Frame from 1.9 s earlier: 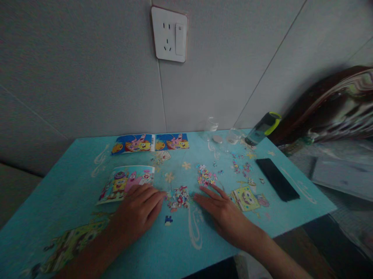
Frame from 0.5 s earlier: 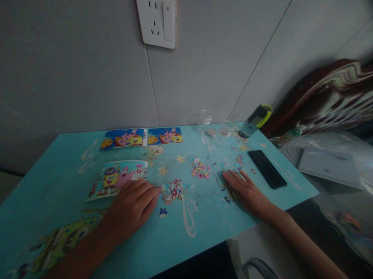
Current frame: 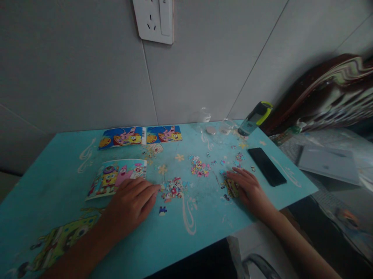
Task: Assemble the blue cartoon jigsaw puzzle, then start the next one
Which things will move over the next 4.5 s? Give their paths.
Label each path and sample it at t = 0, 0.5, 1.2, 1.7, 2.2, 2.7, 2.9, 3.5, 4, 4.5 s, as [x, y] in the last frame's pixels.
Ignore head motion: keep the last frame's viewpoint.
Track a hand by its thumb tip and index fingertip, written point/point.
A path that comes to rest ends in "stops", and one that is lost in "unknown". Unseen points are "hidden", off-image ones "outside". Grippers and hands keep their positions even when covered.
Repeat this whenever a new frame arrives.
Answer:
right hand: [240, 186]/[226, 175] [235, 196]/[214, 184] [228, 208]/[205, 193] [231, 197]/[216, 180] [234, 194]/[223, 176] [214, 212]/[196, 191] [217, 214]/[199, 191] [226, 199]/[213, 178] [236, 178]/[230, 162] [229, 205]/[212, 187]

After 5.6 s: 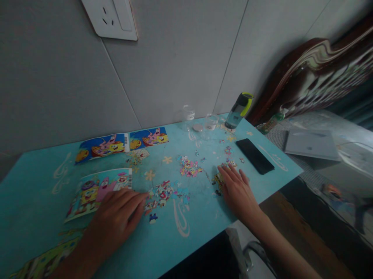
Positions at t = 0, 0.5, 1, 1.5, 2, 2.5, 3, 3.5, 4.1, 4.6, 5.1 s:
right hand: [227, 183]/[218, 168] [215, 188]/[200, 174] [226, 178]/[217, 165] [231, 177]/[226, 165] [215, 180]/[204, 165] [240, 173]/[236, 160] [202, 211]/[185, 194] [236, 164]/[230, 152] [229, 166]/[219, 157] [231, 167]/[222, 157] [224, 170]/[214, 164]

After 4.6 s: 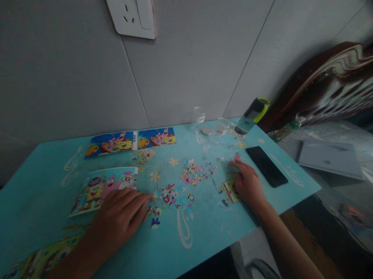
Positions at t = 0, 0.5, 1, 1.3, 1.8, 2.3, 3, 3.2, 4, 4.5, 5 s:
pile of pink puzzle pieces: [193, 172] [193, 172] [193, 172] [193, 172] [193, 172] [193, 172] [195, 168] [196, 166] [197, 168] [198, 167] [201, 169]
right hand: [240, 176]/[230, 164] [232, 179]/[221, 171] [222, 175]/[214, 165] [221, 176]/[213, 166] [230, 166]/[232, 156] [228, 157]/[227, 149] [189, 177]/[185, 159] [181, 174]/[179, 157] [185, 173]/[181, 157] [190, 175]/[181, 160] [193, 177]/[185, 163]

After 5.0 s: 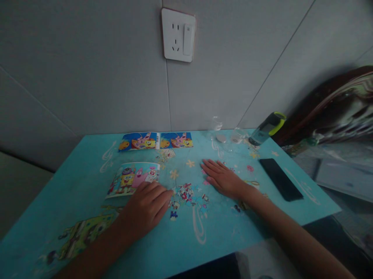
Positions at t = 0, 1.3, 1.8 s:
pile of pink puzzle pieces: [217, 172] [239, 169] [247, 165]
right hand: [208, 179]/[201, 166] [230, 175]/[224, 161] [228, 186]/[219, 171]

